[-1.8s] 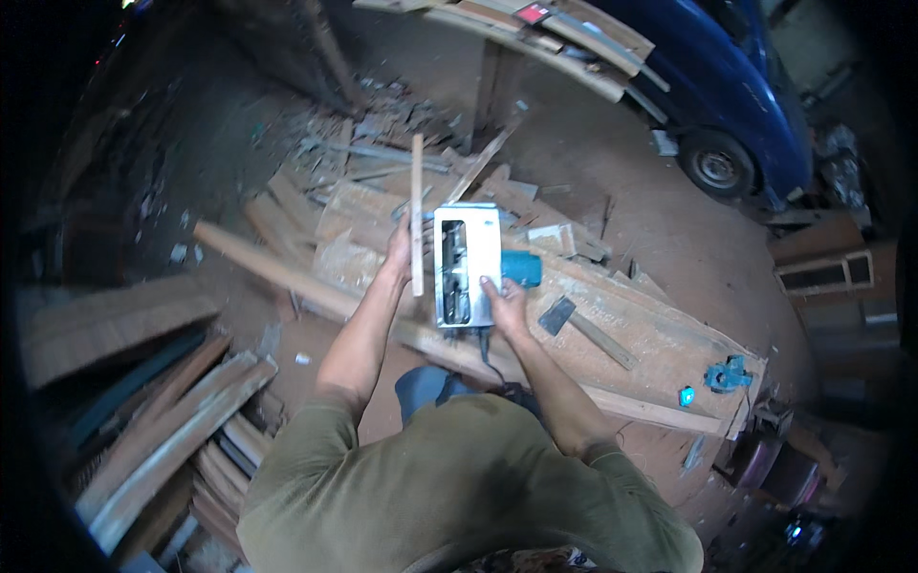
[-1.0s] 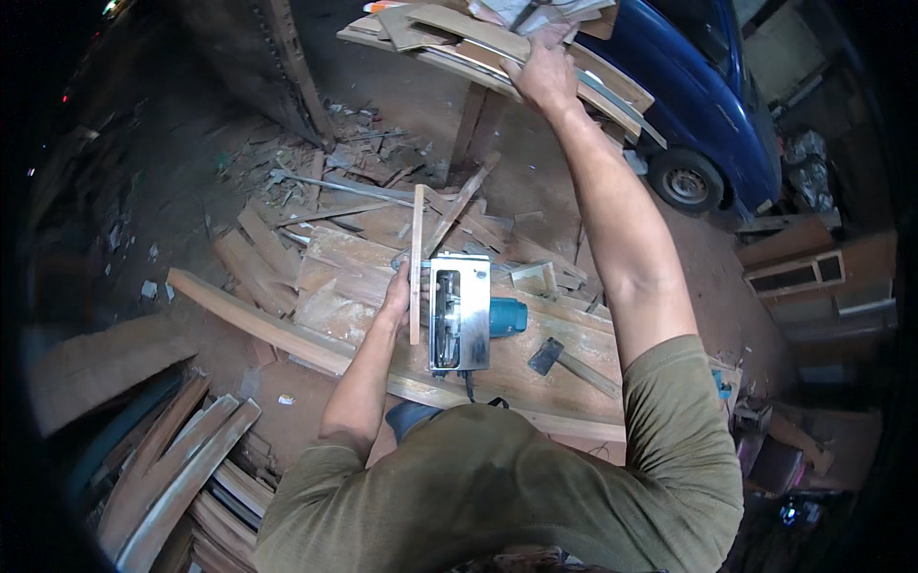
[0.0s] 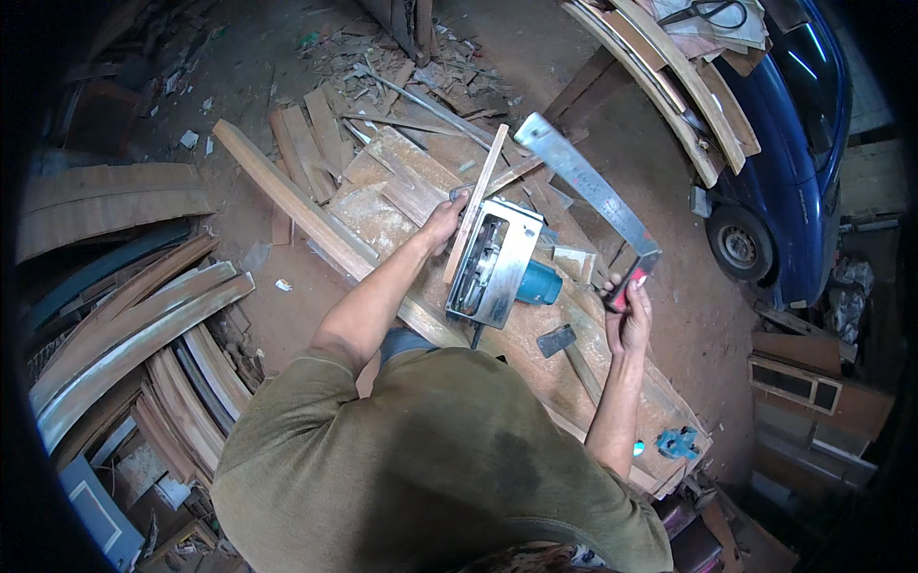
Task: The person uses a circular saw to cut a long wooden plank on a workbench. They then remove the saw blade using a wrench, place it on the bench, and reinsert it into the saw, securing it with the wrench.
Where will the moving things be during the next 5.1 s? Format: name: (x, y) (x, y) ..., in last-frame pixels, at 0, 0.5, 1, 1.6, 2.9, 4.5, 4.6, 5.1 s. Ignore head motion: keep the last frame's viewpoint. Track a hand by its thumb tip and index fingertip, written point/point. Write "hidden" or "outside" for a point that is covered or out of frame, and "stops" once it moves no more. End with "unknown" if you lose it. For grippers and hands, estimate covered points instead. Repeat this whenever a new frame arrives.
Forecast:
metal try square with red handle: (602, 201) (562, 244) (575, 250) (573, 202) (577, 215) (550, 248) stops
right hand: (638, 278)/(627, 272) (603, 285)/(595, 282) (608, 297)/(601, 293) (545, 216)/(564, 211) (615, 238)/(608, 245) (591, 267)/(587, 276) stops

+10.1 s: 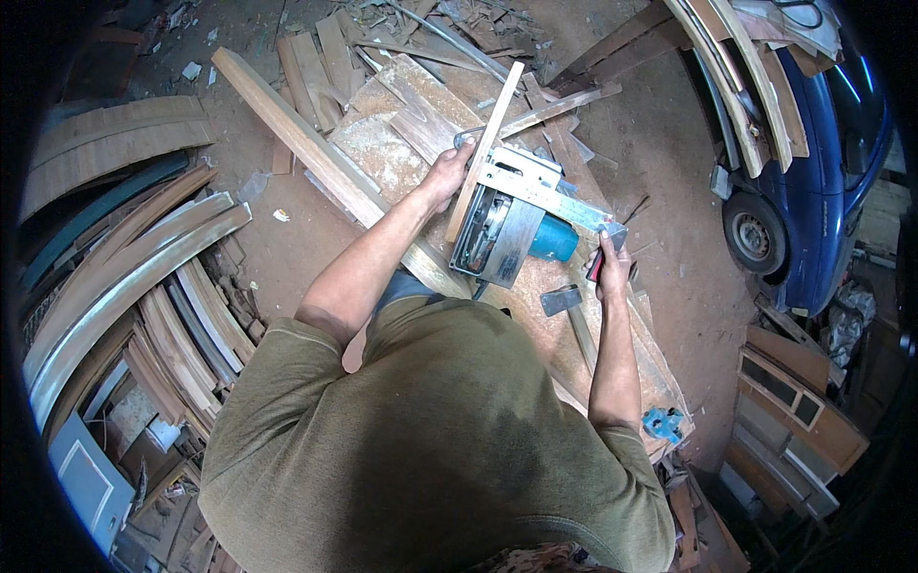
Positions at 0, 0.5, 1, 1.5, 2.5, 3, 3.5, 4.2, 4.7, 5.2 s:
metal try square with red handle: (567, 208) (567, 209) (566, 208) (566, 208) (565, 209) (602, 228) (568, 256) (548, 266) stops
left hand: (471, 140)/(489, 159) (472, 139)/(490, 158) (471, 141)/(488, 160) (470, 141)/(487, 159) (468, 143)/(484, 161) (462, 144)/(479, 160) (456, 147)/(474, 163) (449, 150)/(466, 163) (445, 152)/(463, 165) (441, 152)/(459, 163)

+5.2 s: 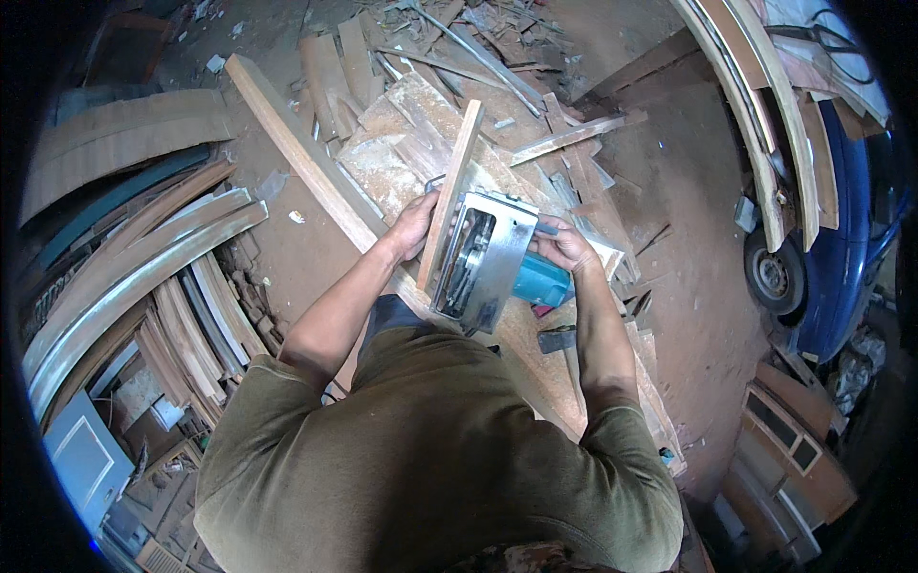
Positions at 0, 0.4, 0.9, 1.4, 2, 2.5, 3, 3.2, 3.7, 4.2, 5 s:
teal circular saw with wooden guide fence: (491, 261) (487, 261) (484, 259) (477, 256) (474, 256) (482, 249) (552, 406) (568, 525) outside outside outside
left hand: (439, 188)/(459, 198) (434, 188)/(454, 201) (425, 187)/(448, 202) (422, 183)/(445, 200) (447, 275)/(440, 269) (502, 283)/(464, 231) (516, 453)/(555, 417) (512, 545)/(568, 531) outside outside outside
right hand: (537, 228)/(517, 216) (525, 211)/(519, 222) (531, 217)/(510, 214) (514, 212)/(496, 207) (509, 209)/(492, 209) (520, 210)/(502, 204) (624, 432)/(617, 396) (592, 542)/(618, 515) outside outside outside

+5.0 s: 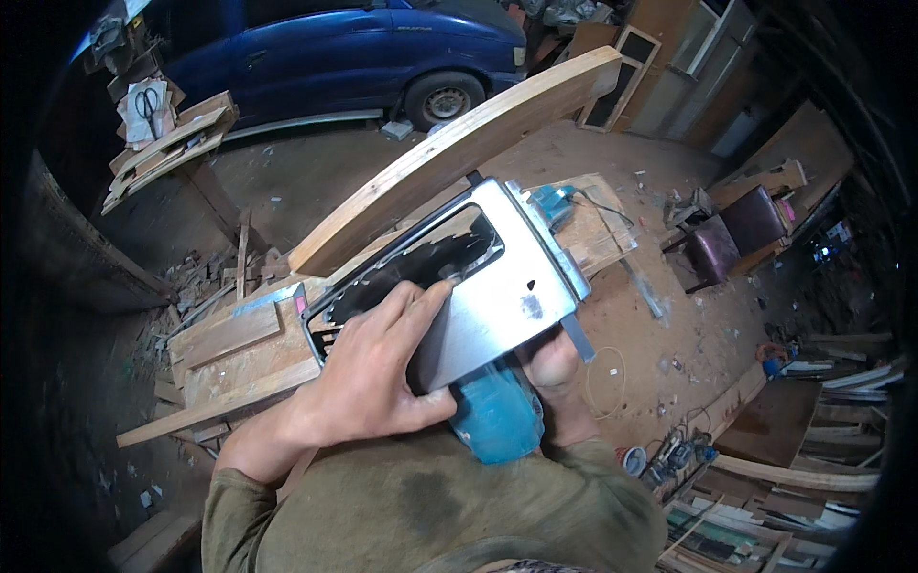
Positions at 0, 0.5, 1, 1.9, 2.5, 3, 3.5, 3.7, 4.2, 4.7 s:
teal circular saw with wooden guide fence: (452, 291) (415, 293) (333, 335) (275, 366) (302, 358) (296, 361) (290, 362) (288, 364) (298, 358) (298, 359)
left hand: (441, 388)/(447, 281) (427, 362)/(415, 280) (366, 342)/(328, 315) (254, 421)/(271, 404) (283, 368)/(285, 369) (296, 350)/(297, 355) (296, 348)/(295, 347) (289, 366)/(281, 376) (273, 343)/(295, 343) (268, 343)/(288, 346)
right hand: (565, 295)/(525, 269) (511, 275)/(473, 268) (398, 327)/(401, 330) (306, 312)/(310, 321) (319, 311)/(325, 332) (327, 341)/(349, 343) (310, 363)/(326, 375) (307, 363)/(327, 373) (311, 376)/(327, 361) (301, 373)/(321, 370)

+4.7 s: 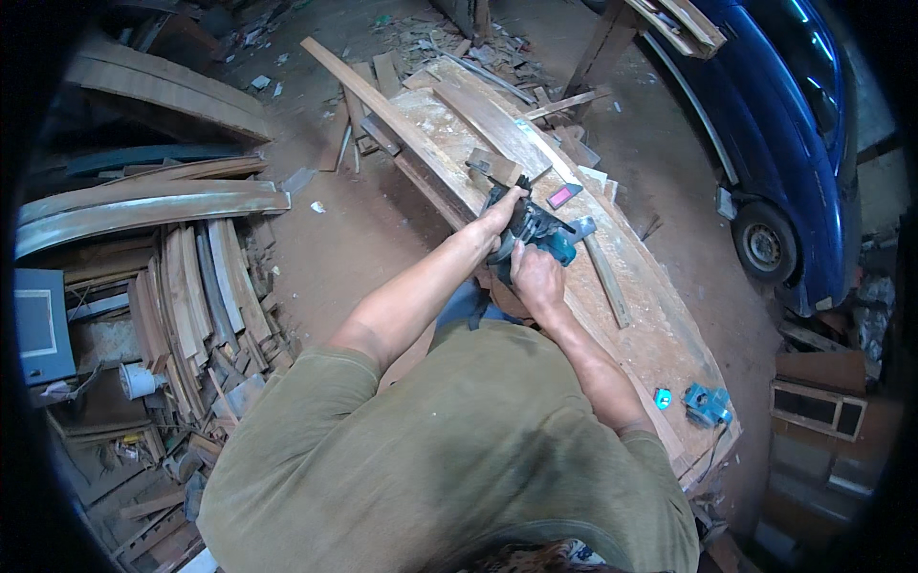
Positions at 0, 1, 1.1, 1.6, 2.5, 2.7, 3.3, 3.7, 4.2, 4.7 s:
teal circular saw with wooden guide fence: (526, 231) (556, 219) (606, 247) (538, 422) (489, 449) (494, 448) (503, 450) (497, 446) (481, 438) (458, 448)
long pale wooden plank: (473, 205) (473, 205) (473, 205) (473, 205) (473, 205) (473, 205) (473, 205) (473, 205) (515, 271) (557, 310)
left hand: (527, 190)/(531, 211) (530, 208)/(526, 218) (493, 176)/(503, 176) (550, 93)/(572, 42) (626, 198)/(676, 146) (626, 209)/(681, 157) (627, 214)/(676, 165) (591, 201)/(641, 179) (468, 223)/(493, 212) (529, 283)/(548, 275)
right hand: (517, 244)/(525, 262) (551, 285)/(549, 268) (562, 291)/(572, 264) (547, 427)/(555, 425) (486, 451)/(490, 452) (492, 453)/(495, 455) (500, 454)/(503, 455) (496, 449)/(498, 451) (482, 433)/(486, 434) (460, 447)/(463, 446)

